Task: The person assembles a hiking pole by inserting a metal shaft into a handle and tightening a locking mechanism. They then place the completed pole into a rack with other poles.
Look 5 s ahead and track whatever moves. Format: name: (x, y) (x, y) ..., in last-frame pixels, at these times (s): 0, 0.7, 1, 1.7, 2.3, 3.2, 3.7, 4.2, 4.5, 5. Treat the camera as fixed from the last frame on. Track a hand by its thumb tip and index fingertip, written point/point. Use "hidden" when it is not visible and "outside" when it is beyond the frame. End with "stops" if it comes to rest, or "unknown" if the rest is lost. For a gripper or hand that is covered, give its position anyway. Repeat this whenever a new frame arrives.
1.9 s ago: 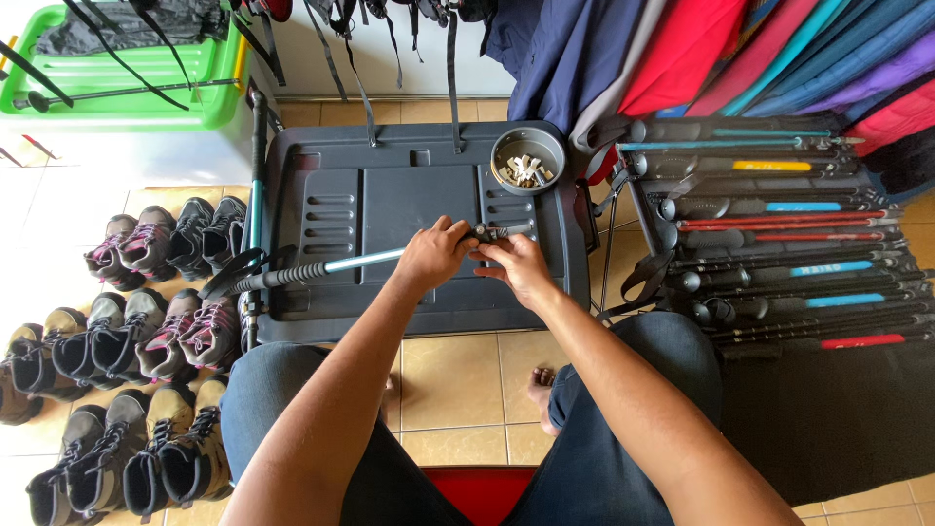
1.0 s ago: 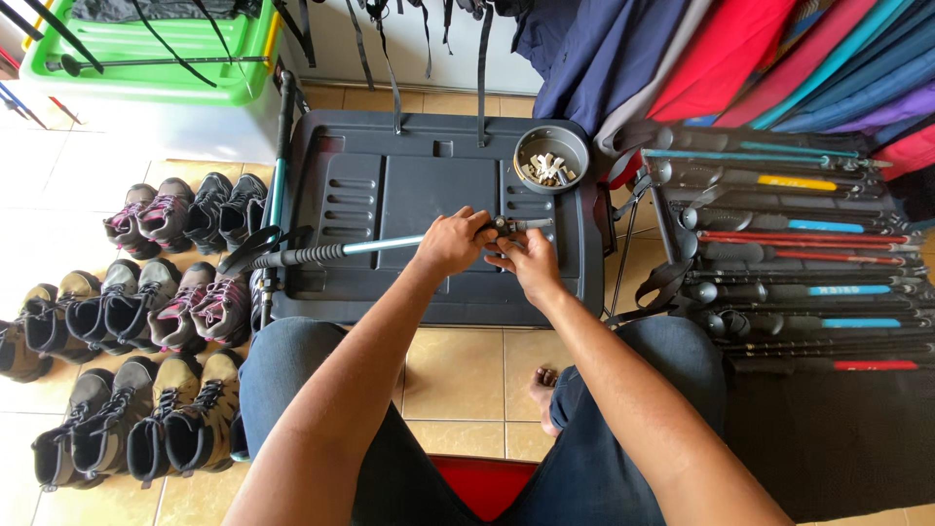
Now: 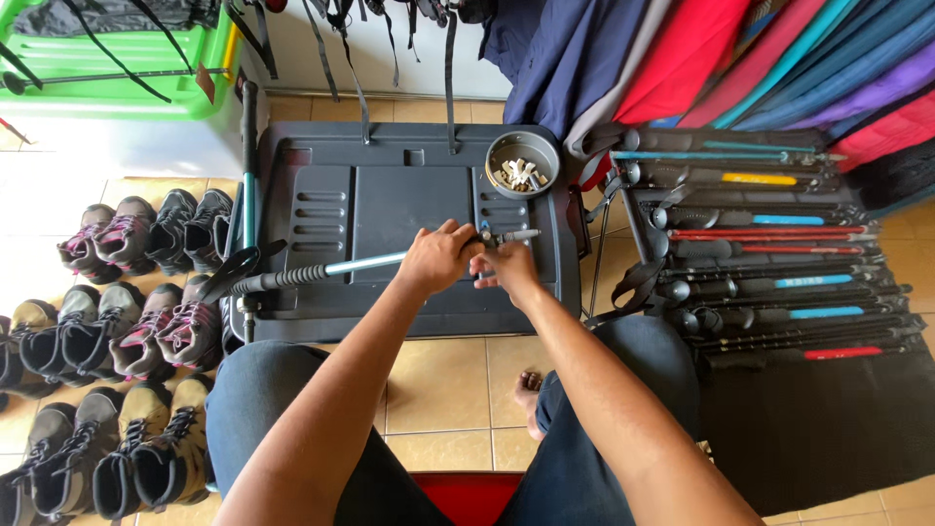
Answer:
light blue hiking pole with ribbed grip: (380, 260) (378, 261) (378, 263) (378, 274) (369, 279) (392, 284) (393, 284) (403, 258) (380, 253) (379, 251)
teal hiking pole with black grip: (248, 207) (248, 207) (248, 207) (248, 207) (248, 207) (254, 204) (285, 210) (277, 210) stops
left hand: (482, 247)/(473, 243) (471, 250)/(472, 228) (471, 256)/(474, 229) (469, 275)/(465, 246) (404, 263)/(409, 254) (265, 230)/(254, 223) (278, 232)/(276, 229) (359, 208)/(348, 194) (469, 264)/(460, 240) (459, 246)/(463, 205)
right hand: (479, 248)/(473, 260) (475, 241)/(480, 265) (477, 250)/(485, 265) (477, 270)/(476, 232) (472, 277)/(468, 242) (485, 282)/(483, 275) (486, 279)/(487, 268) (496, 258)/(498, 247) (492, 255)/(486, 239) (490, 229)/(496, 216)

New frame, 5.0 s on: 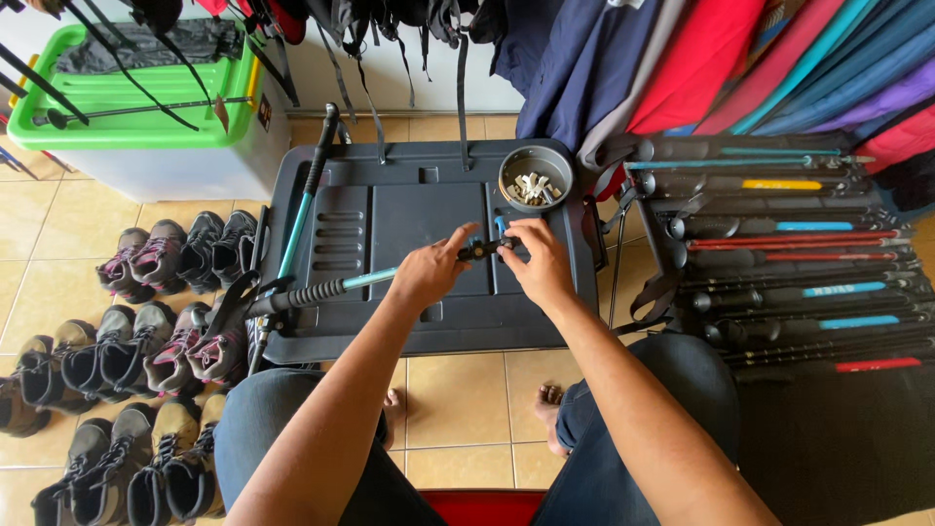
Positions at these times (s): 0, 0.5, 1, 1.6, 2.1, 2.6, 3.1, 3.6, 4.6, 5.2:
left hand: (470, 266)/(474, 225) (466, 265)/(483, 233) (463, 265)/(486, 233) (464, 267)/(480, 246) stops
right hand: (501, 248)/(507, 235) (499, 241)/(502, 267) (494, 249)/(505, 263) (492, 259)/(506, 277) (490, 264)/(500, 273) (494, 262)/(508, 272) (492, 264)/(505, 269) (497, 257)/(495, 276) (488, 267)/(493, 277) (493, 268)/(499, 274)

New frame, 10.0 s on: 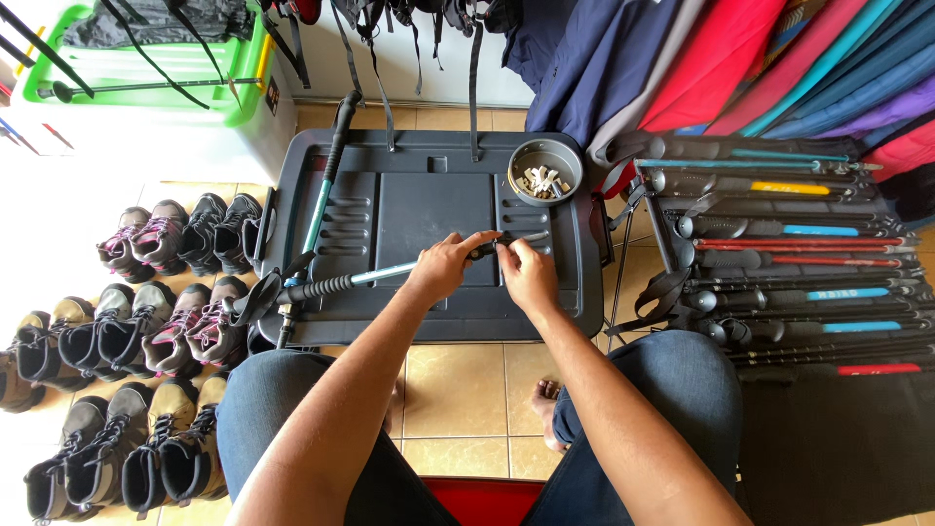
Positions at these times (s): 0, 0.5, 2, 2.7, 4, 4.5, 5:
right hand: (500, 248)/(506, 258) (494, 251)/(506, 257) (498, 252)/(506, 262) (495, 253)/(500, 267) (500, 254)/(505, 264) (501, 255)/(504, 259) (529, 230)/(522, 227)

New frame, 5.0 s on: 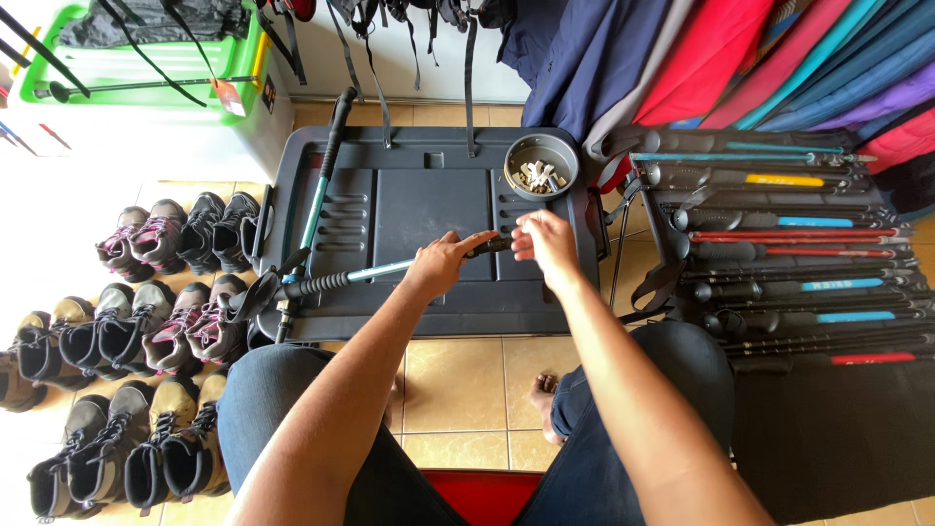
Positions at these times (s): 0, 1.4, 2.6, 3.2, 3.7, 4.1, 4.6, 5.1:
small blue lock lever: hidden (520, 191) (523, 158) stops
left hand: (465, 260)/(492, 230) (467, 266)/(497, 244) (467, 268)/(482, 244) (465, 268)/(480, 244) (463, 278)/(468, 251) (465, 270)/(468, 242) (468, 270)/(465, 257) (469, 276)/(461, 265)
right hand: (525, 225)/(519, 222) (522, 178)/(522, 185) (526, 149)/(524, 157) (536, 142)/(539, 142) (511, 217)/(510, 218) (497, 268)/(498, 243) (493, 264)/(497, 247) (490, 269)/(499, 258)

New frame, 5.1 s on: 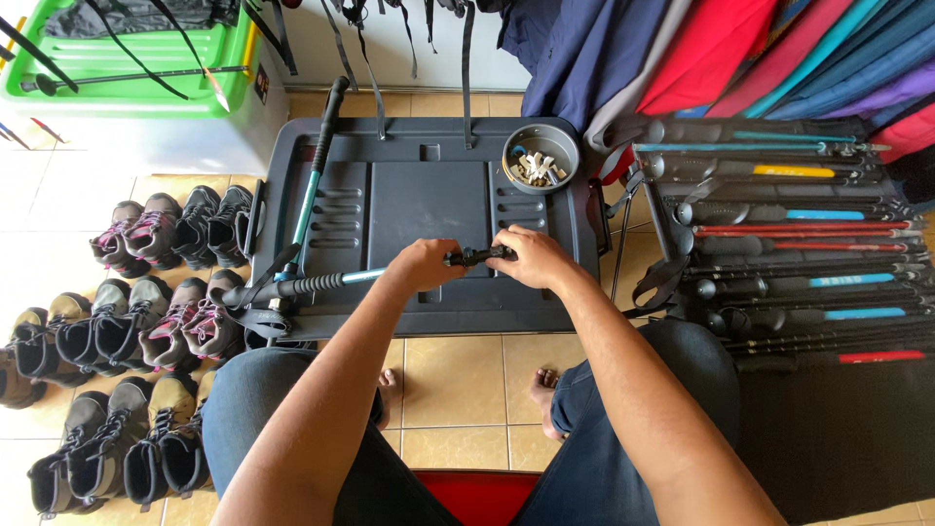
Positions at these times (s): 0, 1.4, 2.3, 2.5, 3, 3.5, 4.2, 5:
left hand: (466, 271)/(459, 259) (463, 265)/(466, 251) (465, 266)/(466, 250) (464, 266)/(465, 251) (469, 267)/(468, 249) (469, 265)/(467, 248) (468, 262)/(467, 249) (459, 251)/(464, 247)
right hand: (488, 264)/(497, 252) (483, 266)/(474, 246) (479, 264)/(471, 249) (480, 264)/(471, 249) (481, 264)/(472, 247) (481, 264)/(472, 247) (481, 262)/(473, 242) (467, 264)/(477, 243)

